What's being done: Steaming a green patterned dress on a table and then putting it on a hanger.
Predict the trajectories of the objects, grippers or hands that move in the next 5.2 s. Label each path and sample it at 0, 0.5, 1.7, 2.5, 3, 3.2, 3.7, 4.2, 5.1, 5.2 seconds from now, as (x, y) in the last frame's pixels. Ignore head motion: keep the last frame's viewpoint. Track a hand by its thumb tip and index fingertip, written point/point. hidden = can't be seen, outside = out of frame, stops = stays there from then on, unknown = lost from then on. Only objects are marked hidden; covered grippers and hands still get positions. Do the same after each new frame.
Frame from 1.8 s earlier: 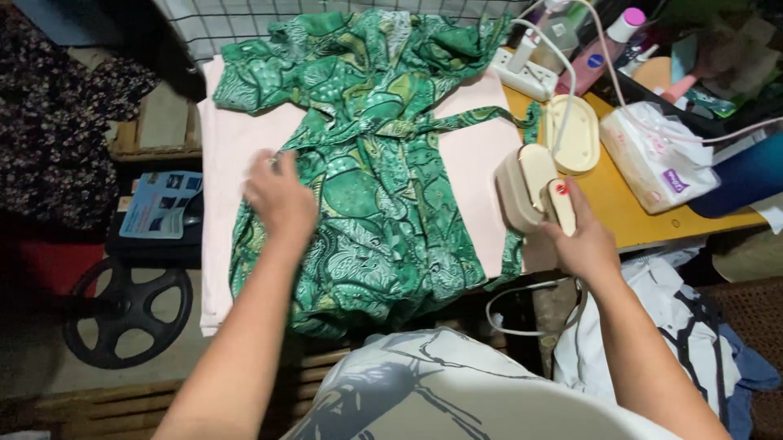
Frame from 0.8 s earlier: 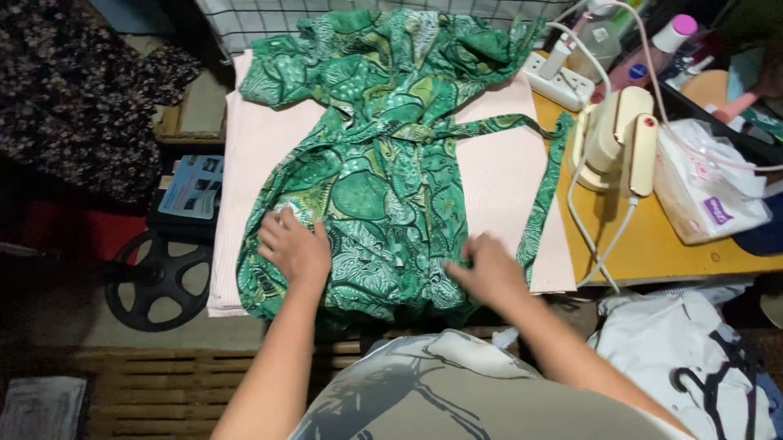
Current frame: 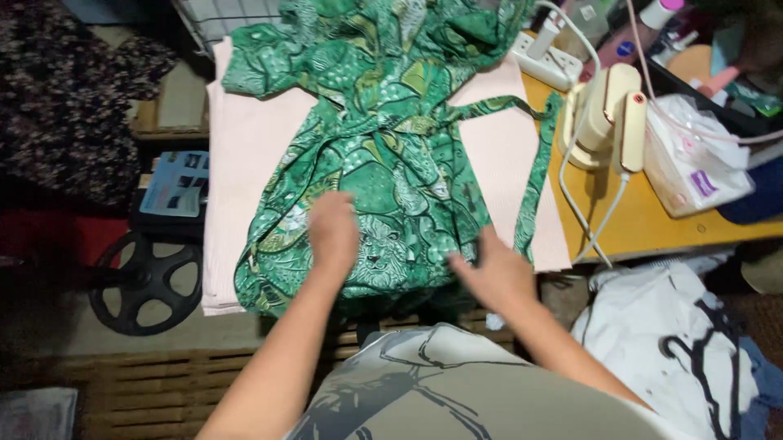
green patterned dress: (373, 153) (385, 155) (378, 146) (369, 142) (369, 143) (370, 148) (356, 146) (362, 154) (349, 141) (346, 142)
left hand: (346, 209)/(350, 197) (387, 216)/(373, 176) (304, 145)/(288, 123) (274, 141)/(232, 120) (212, 23)/(213, 15) (215, 34)/(210, 24) (261, 142)/(218, 98) (246, 230)/(236, 227) (209, 141)/(195, 123) (208, 121)/(192, 107)
right hand: (453, 256)/(483, 244) (560, 234)/(551, 237) (484, 107)/(478, 97) (463, 136)/(485, 145) outside (464, 17)/(466, 7) (433, 98)/(440, 47) (517, 203)/(533, 194) (477, 119)/(496, 95) (459, 107)/(485, 86)

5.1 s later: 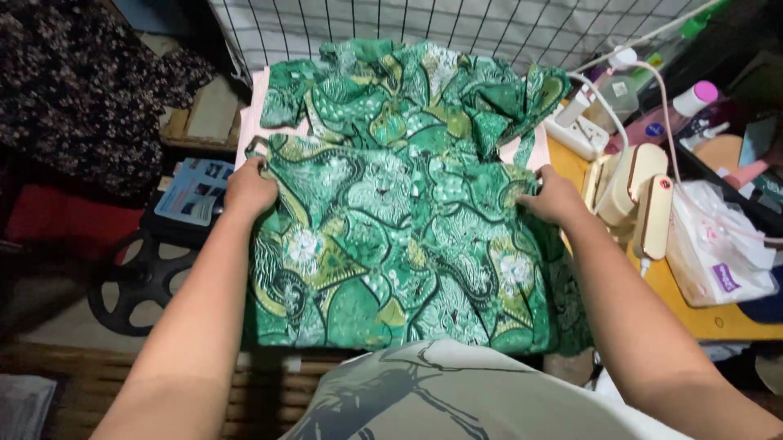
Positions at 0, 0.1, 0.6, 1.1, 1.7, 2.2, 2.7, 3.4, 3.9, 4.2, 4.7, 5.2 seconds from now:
green patterned dress: (404, 202) (400, 202) (407, 187) (413, 173) (407, 187) (411, 231) stops
cream handheld steamer iron: (640, 196) (640, 196) (640, 196) (640, 196) (640, 196) (627, 200) (661, 206) (474, 228) (478, 197) (477, 245) (542, 243) (543, 191)
left hand: (271, 178)/(262, 160) (274, 160)/(263, 146) (327, 136)/(305, 127) (332, 95)/(312, 68) (372, 219)/(358, 186) (347, 239)/(323, 206) (403, 256)/(397, 221) (381, 245)/(361, 206) (360, 239)/(328, 203) stops
right hand: (520, 200)/(540, 181) (505, 187)/(531, 171) (485, 133)/(488, 142) (473, 107)/(494, 98) (479, 231)/(491, 200) (615, 210)/(623, 191) (656, 216)/(710, 208) (479, 249)/(492, 224) (481, 210)/(495, 180) (482, 267)/(491, 233) (539, 261)/(565, 231) (537, 199)/(561, 180)

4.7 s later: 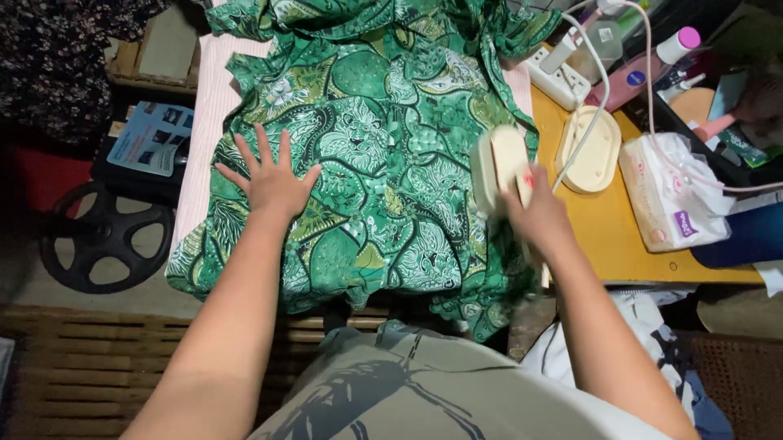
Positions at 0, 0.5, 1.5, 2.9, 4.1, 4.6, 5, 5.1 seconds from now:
green patterned dress: (373, 147) (373, 147) (338, 154) (378, 107) (335, 137) (339, 157) (326, 152) (330, 157)
cream handheld steamer iron: (505, 171) (512, 118) (359, 91) (359, 108) (291, 135) (279, 190) (338, 107) (331, 131)
left hand: (319, 169)/(283, 130) (319, 169)/(285, 130) (225, 141)/(213, 140) (263, 44)/(248, 36) (214, 170)/(214, 181) (202, 188)/(203, 196) (211, 212)/(202, 212) (217, 204)/(194, 207)
right hand: (503, 195)/(531, 166) (507, 132)/(533, 115) (359, 109)/(371, 66) (368, 132)/(372, 92) (300, 160)/(297, 120) (292, 214)/(280, 172) (334, 138)/(349, 103) (331, 160)/(342, 120)

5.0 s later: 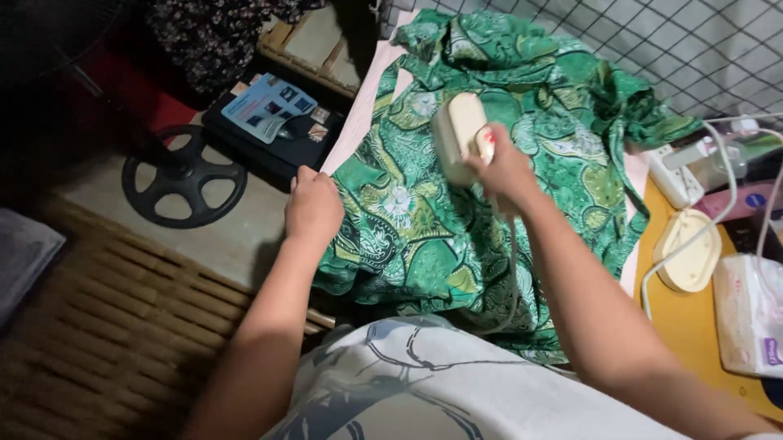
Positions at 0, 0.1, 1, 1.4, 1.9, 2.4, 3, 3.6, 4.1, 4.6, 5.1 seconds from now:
cream handheld steamer iron: (465, 136) (452, 154) (449, 205) (435, 151) (457, 157) (539, 205) (604, 218) (597, 254) (555, 217) (554, 157) (572, 175)
left hand: (339, 190)/(331, 188) (347, 185)/(327, 181) (318, 157)/(311, 160) (353, 154)/(337, 157) (361, 140)/(354, 127) (417, 171)/(419, 138) (417, 175)/(413, 141) stops
right hand: (466, 161)/(488, 135) (458, 179)/(477, 148) (462, 235)/(470, 199) (443, 175)/(456, 150) (460, 185)/(476, 154) (535, 229)/(562, 204) (597, 231)/(634, 224) (588, 271)/(625, 262) (548, 241)/(582, 221) (546, 174)/(582, 154) (565, 192)/(596, 180)

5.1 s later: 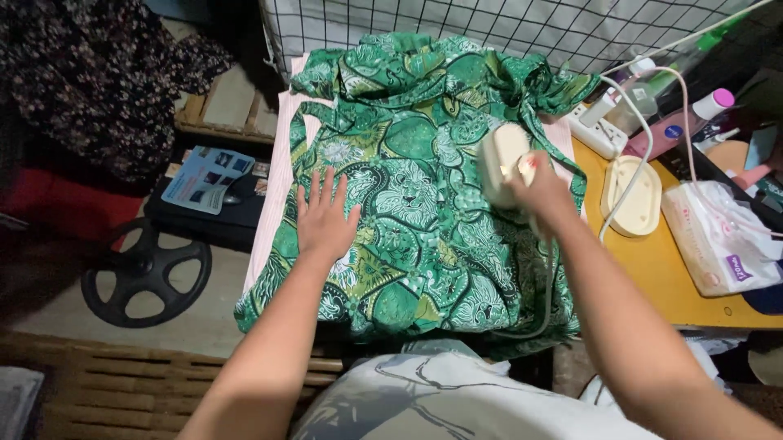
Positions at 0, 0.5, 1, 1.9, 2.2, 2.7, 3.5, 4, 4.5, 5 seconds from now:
green patterned dress: (422, 189) (422, 189) (422, 189) (422, 189) (422, 189) (422, 189) (411, 197) (423, 197) (436, 194) (436, 171)
cream handheld steamer iron: (508, 163) (537, 196) (546, 220) (669, 201) (661, 197) (645, 196) (679, 268) stops
left hand: (357, 207)/(343, 174) (356, 205)/(341, 173) (357, 203)/(344, 169) (351, 201)/(332, 170) (352, 204)/(332, 176) (351, 200)/(332, 173) (288, 198)/(265, 173) (292, 178)/(282, 183) (297, 50)/(302, 60) (328, 80)/(333, 91)
right hand: (506, 181)/(532, 159) (534, 213)/(563, 191) (540, 236)/(572, 218) (656, 207)/(679, 196) (643, 203)/(672, 191) (630, 220)/(665, 187) (551, 220)/(563, 205) (549, 215)/(553, 212) (595, 92)/(603, 84) (531, 124)/(514, 149)

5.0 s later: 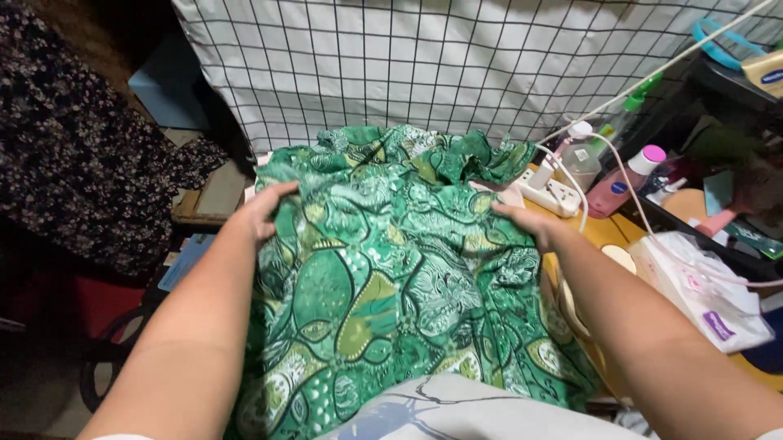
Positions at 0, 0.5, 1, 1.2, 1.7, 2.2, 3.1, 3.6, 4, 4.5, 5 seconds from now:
green patterned dress: (404, 257) (393, 238) (396, 279) (396, 280) (406, 292) (402, 316) (411, 302) (407, 294) (403, 285) (392, 282) (409, 293)
left hand: (298, 183)/(304, 191) (269, 91)/(261, 67) (275, 209)/(258, 184) (349, 260)/(355, 242) (327, 328)/(299, 296) (244, 302)/(235, 286) (314, 266)/(307, 242) (283, 229)/(269, 228) (261, 206)/(254, 205) (413, 305)/(406, 269) (345, 270)/(339, 244)
right hand: (489, 205)/(480, 228) (504, 88)/(505, 74) (509, 213)/(518, 203) (513, 275)/(530, 256) (530, 328)/(554, 294) (554, 358)/(560, 343) (499, 264)/(516, 237) (492, 165)/(488, 168) (459, 172)/(456, 173) (468, 251)/(473, 231) (552, 337)/(558, 306)

